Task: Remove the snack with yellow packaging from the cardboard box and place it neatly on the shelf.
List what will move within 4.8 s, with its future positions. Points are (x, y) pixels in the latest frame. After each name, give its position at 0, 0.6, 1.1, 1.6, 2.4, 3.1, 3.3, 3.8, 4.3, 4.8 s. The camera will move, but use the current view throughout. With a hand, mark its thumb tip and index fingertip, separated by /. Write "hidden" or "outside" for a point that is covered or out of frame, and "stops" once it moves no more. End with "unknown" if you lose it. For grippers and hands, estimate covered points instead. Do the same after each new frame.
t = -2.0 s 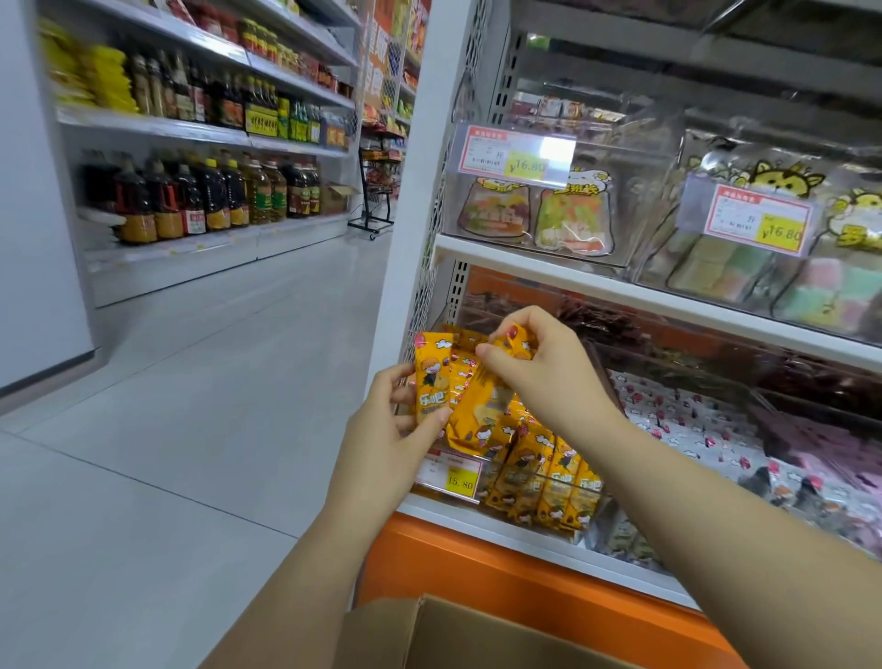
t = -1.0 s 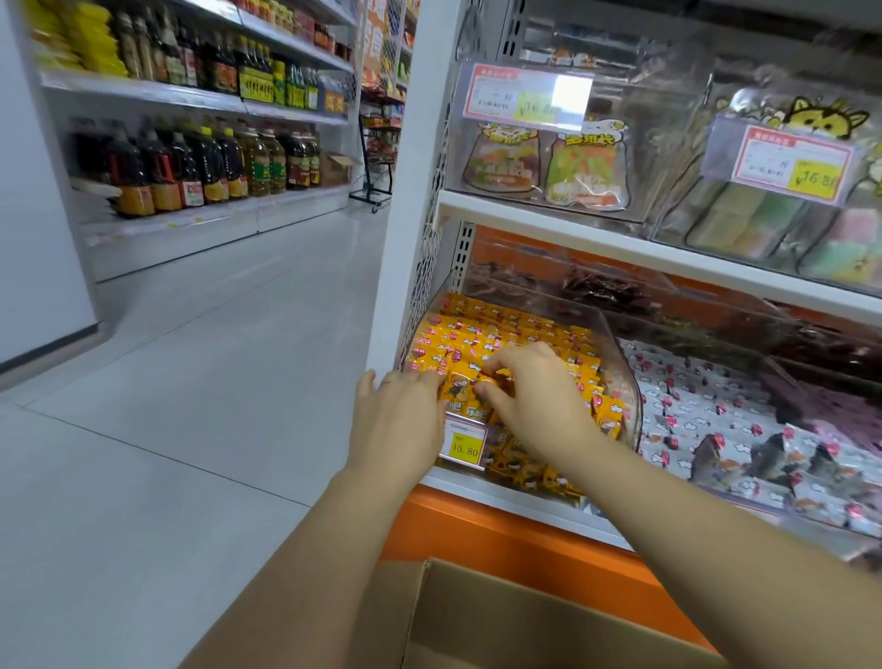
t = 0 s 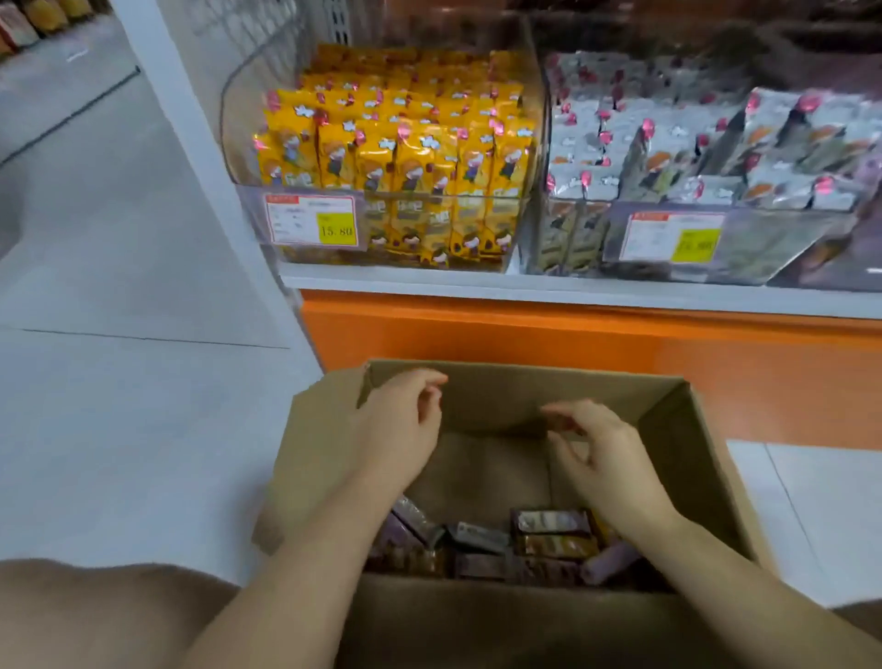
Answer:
pair of yellow snack packets: (601, 527) (609, 455) (570, 480) (545, 479) (533, 509) (512, 458) (514, 456) (493, 462) (485, 475) (509, 454)
yellow snack packet: (557, 546) (557, 546) (557, 546) (557, 546) (557, 546) (557, 546) (557, 546) (557, 546) (551, 541) (569, 483)
left hand: (436, 388)/(450, 371) (455, 484)/(452, 469) (452, 487)/(449, 471) (497, 517)/(505, 509) (507, 504)/(508, 463) (522, 459)/(505, 455) (522, 456)/(507, 454) (511, 468)/(495, 462) (495, 483)/(476, 466) (522, 471)/(494, 438)
right hand: (549, 437)/(534, 404) (576, 501)/(588, 458) (577, 515)/(573, 450) (551, 516)/(540, 440) (538, 528)/(528, 479) (528, 452)/(533, 431) (529, 450)/(536, 430) (535, 489)/(530, 467) (566, 557)/(551, 527) (565, 485)/(558, 459)

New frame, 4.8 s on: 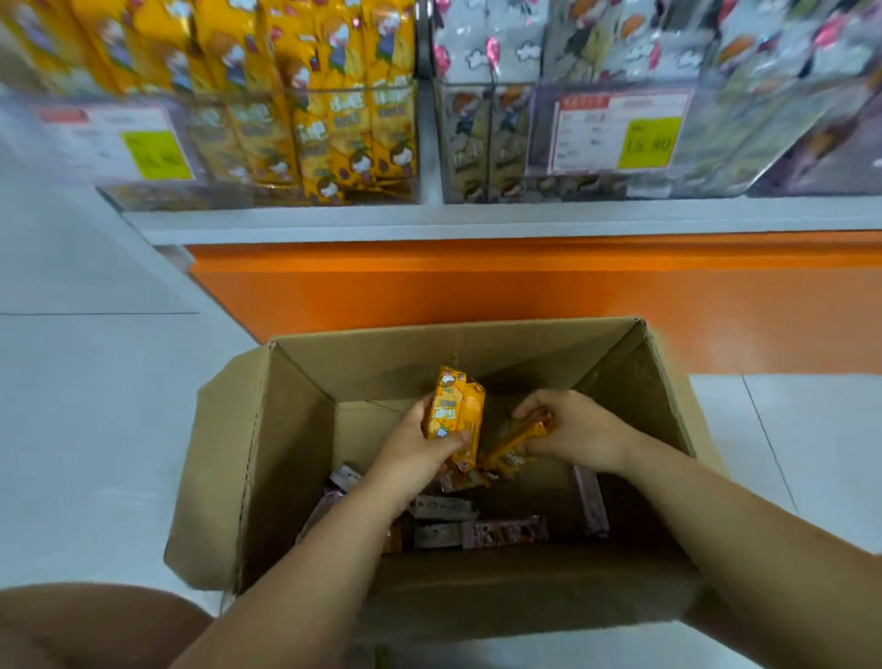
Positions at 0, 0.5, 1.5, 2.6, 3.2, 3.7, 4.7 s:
pair of yellow snack packets: (455, 414) (462, 331) outside outside outside outside (325, 29)
yellow snack packet: (517, 444) hidden outside hidden outside outside (364, 2)
left hand: (470, 431)/(443, 395) (481, 373)/(459, 253) outside outside outside outside (300, 91)/outside
right hand: (517, 443)/(509, 415) (531, 350)/(539, 275) outside outside outside outside (402, 95)/outside

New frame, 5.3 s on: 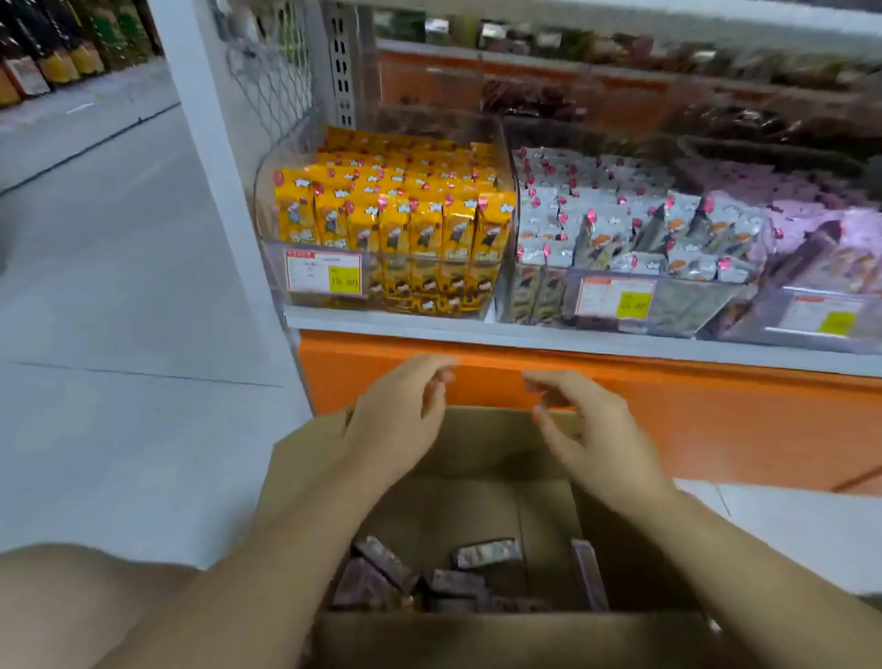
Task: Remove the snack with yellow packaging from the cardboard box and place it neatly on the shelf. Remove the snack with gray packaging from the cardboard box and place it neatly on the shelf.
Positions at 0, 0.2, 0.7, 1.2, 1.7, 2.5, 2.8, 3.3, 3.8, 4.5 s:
gray snack packet: (387, 563) (387, 563) (387, 563) (417, 579) (420, 555) (424, 508) (447, 478) (544, 413) (678, 217) (793, 223)
bunch of gray snack packets: (467, 578) (467, 578) (467, 578) (457, 574) (452, 566) (474, 513) (498, 490) (617, 427) (785, 271) (807, 249)
left hand: (442, 380)/(460, 355) (437, 447)/(454, 427) (409, 517)/(412, 504) (397, 568)/(392, 548) (412, 540)/(409, 516) (416, 495)/(408, 476) (435, 462)/(427, 441) (517, 379)/(522, 342) (625, 201)/(655, 138) (789, 242)/(849, 171)
right hand: (534, 410)/(518, 374) (539, 467)/(529, 428) (504, 544)/(498, 490) (470, 591)/(465, 534) (459, 596)/(452, 518) (477, 552)/(475, 485) (502, 532)/(498, 459) (613, 487)/(598, 373) (732, 337)/(786, 220) (779, 266)/(809, 226)

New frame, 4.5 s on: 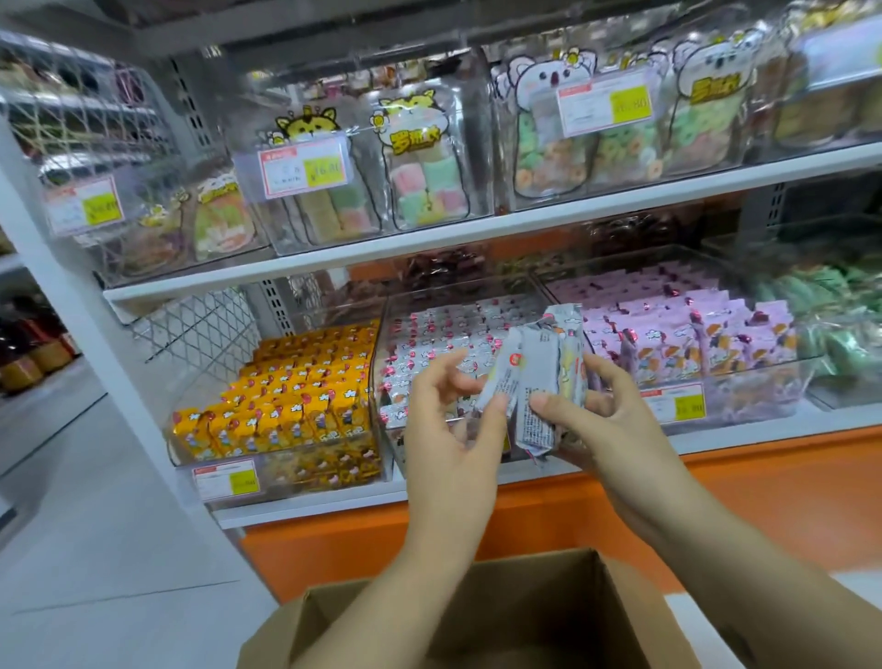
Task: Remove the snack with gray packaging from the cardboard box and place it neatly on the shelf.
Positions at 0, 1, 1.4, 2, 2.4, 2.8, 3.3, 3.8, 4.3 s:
gray snack packet: (504, 375) (350, 334) (362, 337) (380, 341) (385, 336) (413, 315) (460, 358) (439, 383) hidden
bunch of gray snack packets: (551, 379) (436, 314) (438, 343) (435, 342) (434, 341) (469, 331) (457, 325) (455, 327) (455, 332)
left hand: (503, 391)/(483, 350) (371, 352)/(344, 320) (375, 353)/(344, 318) (371, 343)/(373, 335) (388, 342)/(362, 307) (425, 327)/(407, 287) (466, 357)/(469, 345) (430, 311)/(444, 308) (447, 325)/(436, 330)
right hand: (529, 401)/(573, 349) (431, 332)/(453, 286) (455, 361)/(457, 339) (436, 356)/(465, 354) (434, 360)/(461, 359) (459, 315)/(465, 293) (473, 352)/(468, 325) (471, 316)/(470, 305) (460, 329)/(466, 311)

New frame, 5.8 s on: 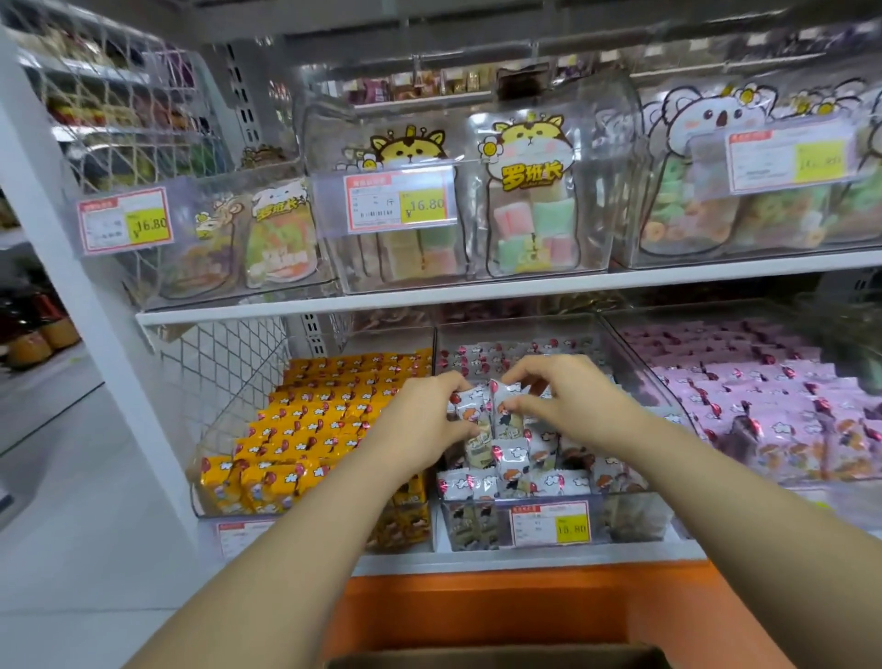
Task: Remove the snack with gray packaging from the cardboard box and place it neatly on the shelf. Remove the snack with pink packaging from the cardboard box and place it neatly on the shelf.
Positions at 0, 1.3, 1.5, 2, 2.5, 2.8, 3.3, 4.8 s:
bunch of gray snack packets: (491, 410) (496, 420) (497, 424) (497, 424) (491, 425) (488, 398) (467, 440) hidden
left hand: (484, 425)/(474, 390) (486, 435)/(481, 402) (479, 434)/(478, 408) (466, 442)/(472, 413) (475, 436)/(473, 406) (463, 408)/(461, 386) (446, 405)/(454, 390) outside
right hand: (499, 397)/(496, 379) (497, 409)/(500, 390) (500, 411)/(500, 392) (500, 401)/(500, 381) (494, 420)/(496, 403) (507, 370)/(508, 347) (472, 432)/(471, 413) outside

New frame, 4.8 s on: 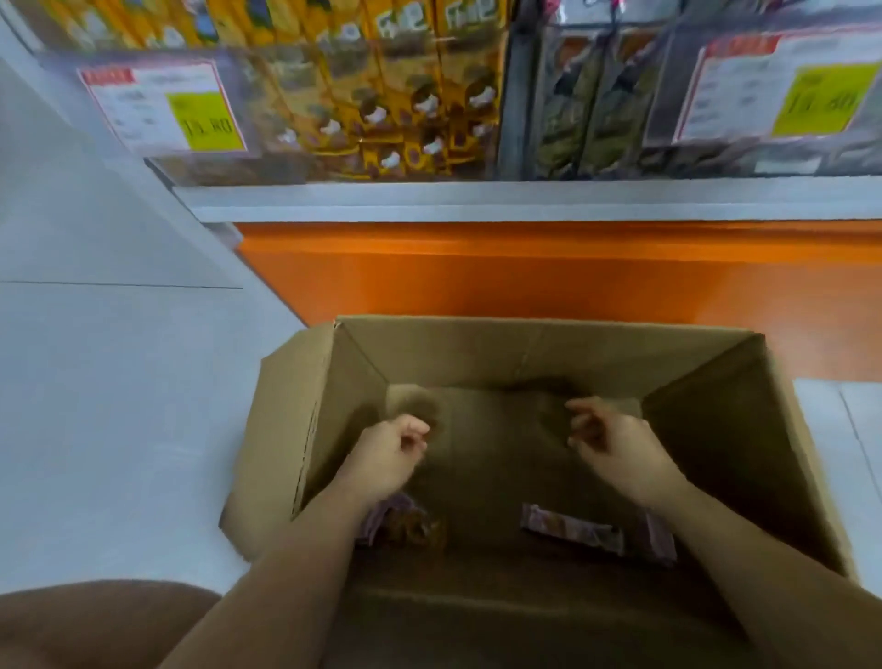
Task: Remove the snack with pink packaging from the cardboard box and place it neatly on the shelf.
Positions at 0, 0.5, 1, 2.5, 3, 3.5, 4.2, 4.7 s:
pair of pink snack packets: (383, 515) (396, 522) (446, 513) (500, 479) (507, 466) (502, 446) (739, 430) hidden
bunch of pink snack packets: (572, 528) (563, 532) (554, 538) (563, 485) (552, 453) (547, 439) outside hidden
yellow snack packet: (413, 530) (413, 530) (476, 533) (510, 536) (510, 536) (510, 536) (510, 536) hidden
left hand: (421, 441)/(433, 425) (414, 480)/(409, 463) (461, 516)/(451, 489) (495, 494)/(494, 447) (504, 481)/(501, 435) (497, 458)/(497, 421) (625, 404)/(666, 332) unknown
right hand: (572, 441)/(561, 398) (552, 526)/(550, 484) (567, 551)/(554, 522) (549, 517)/(563, 457) (538, 475)/(551, 427) (538, 471)/(538, 417) (708, 389)/(735, 264) unknown

